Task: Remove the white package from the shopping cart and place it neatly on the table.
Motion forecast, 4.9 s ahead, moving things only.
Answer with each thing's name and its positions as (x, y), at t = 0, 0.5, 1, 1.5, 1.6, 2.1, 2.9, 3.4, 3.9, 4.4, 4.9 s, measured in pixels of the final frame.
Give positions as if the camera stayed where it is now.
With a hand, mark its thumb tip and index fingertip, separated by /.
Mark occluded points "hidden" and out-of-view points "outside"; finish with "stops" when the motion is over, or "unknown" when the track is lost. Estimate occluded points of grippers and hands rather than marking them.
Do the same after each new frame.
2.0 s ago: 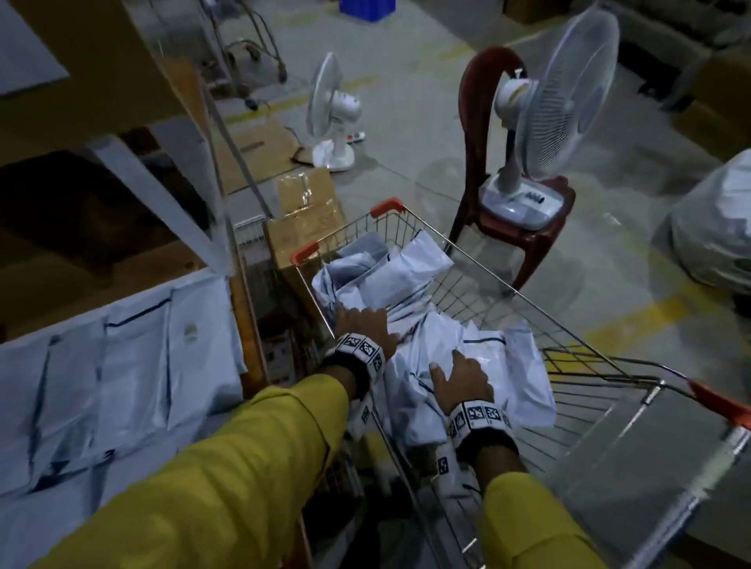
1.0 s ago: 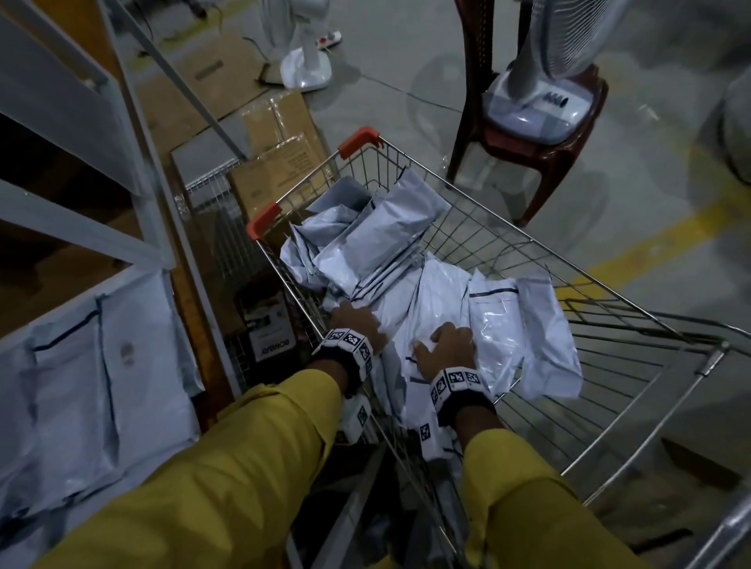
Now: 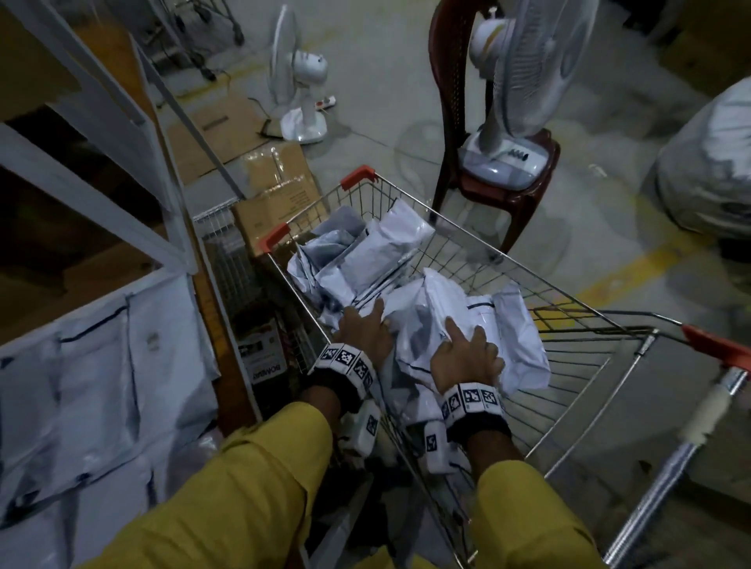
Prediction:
white plastic package: (393, 307) (325, 293) (81, 434) outside outside outside outside outside stops
white plastic package: (444, 314) (447, 326) (333, 380) (174, 559) outside outside (114, 545) (121, 554) stops
left hand: (386, 320)/(378, 301) (316, 377)/(296, 326) outside/(17, 531) outside outside outside outside outside outside outside (357, 496)/(334, 434)
right hand: (446, 343)/(449, 319) (446, 398)/(447, 353) (339, 501)/(328, 439) outside outside outside outside outside outside outside (466, 508)/(492, 465)

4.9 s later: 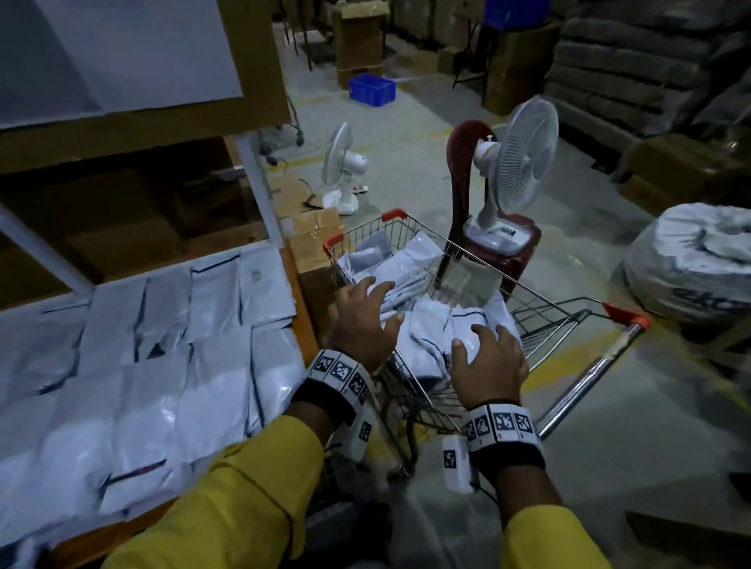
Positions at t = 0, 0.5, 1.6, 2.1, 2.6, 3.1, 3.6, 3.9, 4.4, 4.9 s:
white plastic package: (429, 326) (429, 326) (432, 309) (434, 300) (406, 253) (331, 251) (165, 337) (47, 347) (38, 299) (105, 322)
white package with black stripe: (469, 328) (469, 328) (467, 328) (469, 312) (468, 276) (419, 260) (336, 309) (282, 291) (254, 252) (258, 271)
left hand: (400, 313)/(391, 283) (441, 286)/(428, 273) (434, 337)/(432, 310) (427, 311)/(424, 305) (404, 278)/(412, 261) (323, 267)/(326, 242) (159, 352)/(161, 324) (36, 361)/(38, 333) (29, 299)/(39, 284) (119, 329)/(113, 308)
right hand: (458, 341)/(475, 328) (473, 299)/(490, 295) (457, 342)/(486, 328) (470, 320)/(484, 311) (475, 292)/(476, 278) (432, 290)/(432, 265) (355, 337)/(350, 311) (291, 310)/(292, 288) (254, 260)/(265, 249) (234, 290)/(266, 267)

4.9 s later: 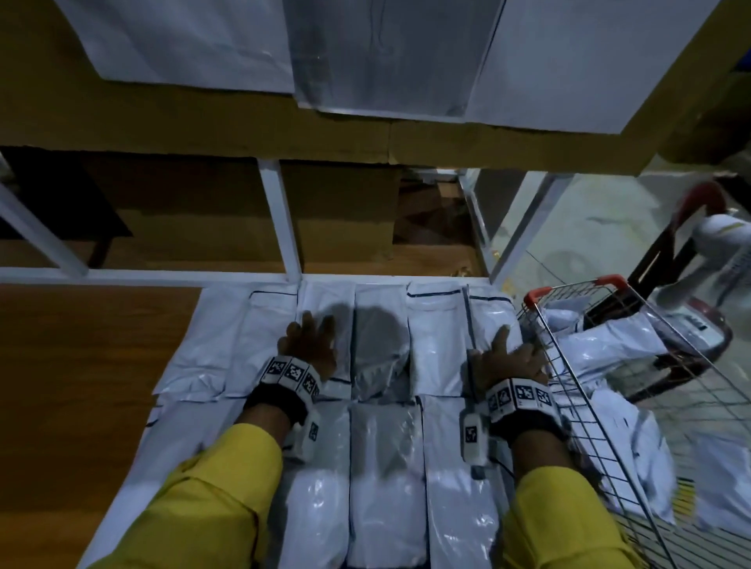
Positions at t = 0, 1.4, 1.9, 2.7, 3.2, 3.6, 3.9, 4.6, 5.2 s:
white plastic package: hidden hidden hidden (621, 425) (621, 425) (625, 428) (637, 420) (675, 393) (716, 382)
white plastic package: hidden hidden (647, 452) (647, 452) (647, 452) (649, 451) (654, 448) (661, 445) outside
left hand: (336, 347)/(329, 316) (581, 397)/(554, 350) outside (656, 462)/(642, 427) (633, 470)/(610, 423) (635, 475)/(613, 418) (655, 453)/(615, 410) (687, 426)/(656, 377) (734, 424)/(692, 358)
right hand: (470, 348)/(508, 328) (678, 462)/(692, 446) outside (727, 473)/(731, 480) (667, 471)/(679, 479) (662, 470)/(679, 464) (673, 468)/(674, 464) (639, 455)/(646, 459) outside

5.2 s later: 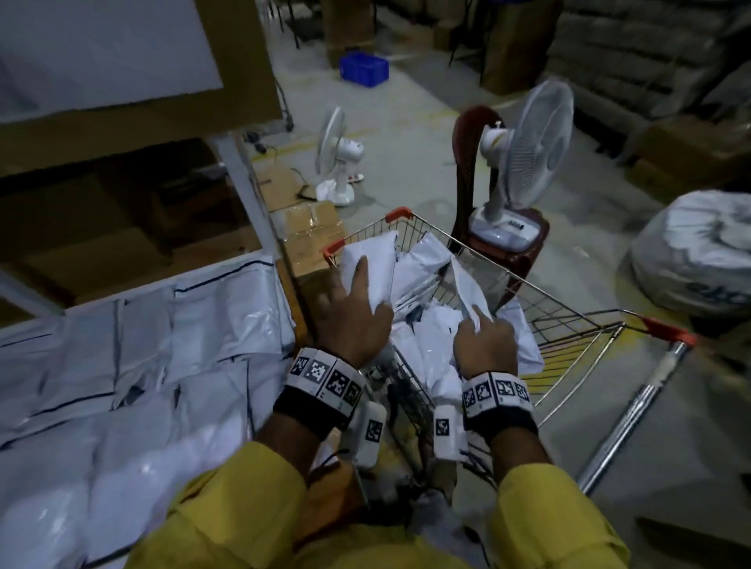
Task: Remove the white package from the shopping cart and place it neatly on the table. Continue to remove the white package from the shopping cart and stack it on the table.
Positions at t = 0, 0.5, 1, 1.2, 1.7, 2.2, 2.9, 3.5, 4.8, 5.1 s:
white plastic package: (368, 270) (262, 350) outside outside outside outside outside outside stops
white plastic package: (471, 293) (411, 315) (315, 402) (257, 409) (152, 412) (106, 438) (131, 455) (124, 463) stops
left hand: (388, 298)/(358, 258) (293, 379)/(247, 332) outside outside outside outside outside outside (444, 304)/(424, 274) (447, 285)/(436, 265)
right hand: (471, 322)/(466, 313) (417, 365)/(414, 359) (310, 491)/(327, 419) (241, 495)/(268, 431) (91, 495)/(153, 432) (28, 510)/(105, 443) (79, 522)/(131, 457) (75, 495)/(137, 434) (496, 360)/(515, 351) (507, 334)/(523, 337)

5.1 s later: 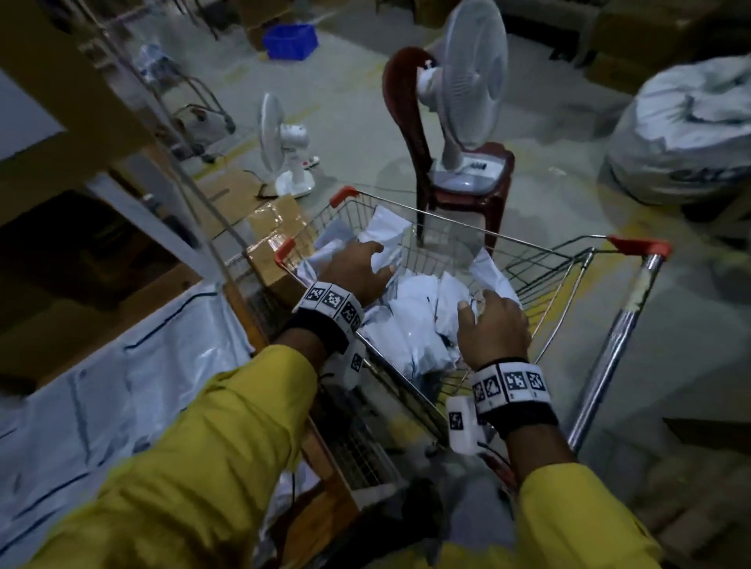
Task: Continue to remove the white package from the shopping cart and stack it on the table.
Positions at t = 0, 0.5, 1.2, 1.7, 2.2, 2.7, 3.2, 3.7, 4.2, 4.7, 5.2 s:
white plastic package: (378, 238) (378, 238) (375, 250) (371, 260) (362, 237) (299, 217) (150, 338) (81, 473) (153, 439) (216, 436) (232, 429)
white plastic package: (418, 328) (418, 328) (414, 324) (433, 305) (438, 279) (417, 265) (330, 335) (276, 427) (235, 450) (224, 458) (220, 459)
left hand: (391, 267)/(378, 247) (373, 268)/(360, 250) (369, 274)/(368, 243) (378, 284)/(360, 258) (369, 251)/(353, 226) (306, 260)/(273, 228) (150, 441)/(91, 409) outside outside (143, 557)/(107, 539) (173, 531)/(159, 548)
right hand: (464, 302)/(485, 298) (429, 297)/(444, 293) (409, 342)/(426, 300) (424, 310)/(442, 291) (428, 287)/(444, 269) (412, 290)/(429, 260) (333, 381)/(342, 327) (285, 487)/(287, 406) (223, 498)/(246, 429) (229, 497)/(239, 431) (225, 494)/(232, 431)

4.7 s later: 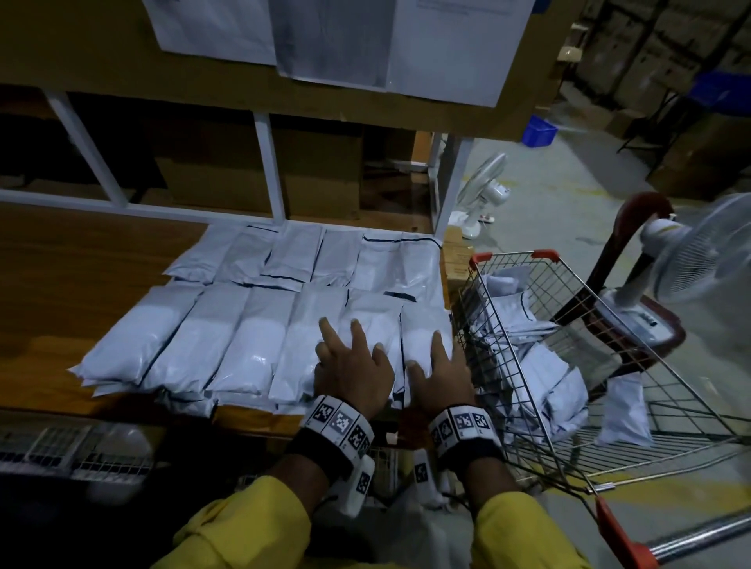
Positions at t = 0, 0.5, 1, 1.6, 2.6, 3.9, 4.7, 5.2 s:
white package with black stripe: (515, 318) (515, 318) (515, 318) (515, 318) (515, 318) (515, 318) (516, 313) (523, 301)
white plastic package: (539, 374) (539, 374) (539, 374) (539, 374) (539, 374) (539, 374) (540, 373) (557, 364)
left hand: (377, 345)/(354, 321) (387, 348)/(361, 352) (389, 342)/(366, 327) (399, 316)/(369, 307) (586, 336)/(570, 307) (521, 318)/(514, 300) (500, 334)/(499, 322) (516, 321)/(510, 307)
right hand: (413, 362)/(439, 331) (409, 358)/(432, 328) (406, 359)/(428, 328) (433, 341)/(467, 321) (626, 375)/(648, 374) (527, 369)/(547, 369) (527, 372)/(561, 374) (560, 360)/(573, 360)

